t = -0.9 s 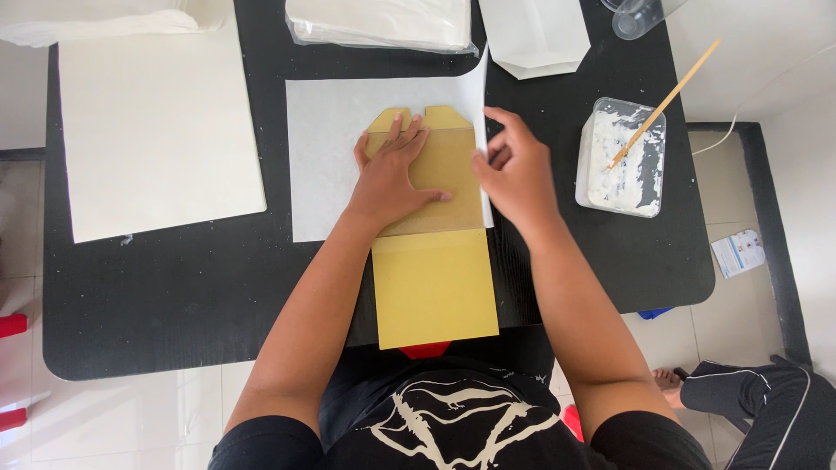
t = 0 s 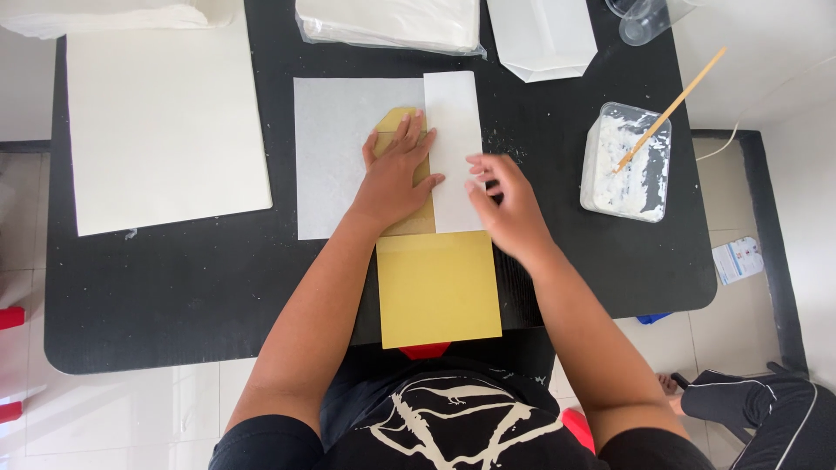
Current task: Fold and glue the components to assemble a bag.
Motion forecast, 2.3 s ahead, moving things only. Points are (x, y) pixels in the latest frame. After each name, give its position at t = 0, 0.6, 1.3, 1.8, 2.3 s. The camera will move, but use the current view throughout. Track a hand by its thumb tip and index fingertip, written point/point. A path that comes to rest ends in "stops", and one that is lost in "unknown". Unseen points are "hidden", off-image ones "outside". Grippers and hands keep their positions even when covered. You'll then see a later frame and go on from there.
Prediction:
left hand: (442, 176)/(437, 134) (452, 181)/(439, 139) (496, 122)/(482, 76) (478, 204)/(484, 167) (499, 132)/(483, 89)
right hand: (472, 190)/(466, 160) (457, 253)/(475, 210) stops

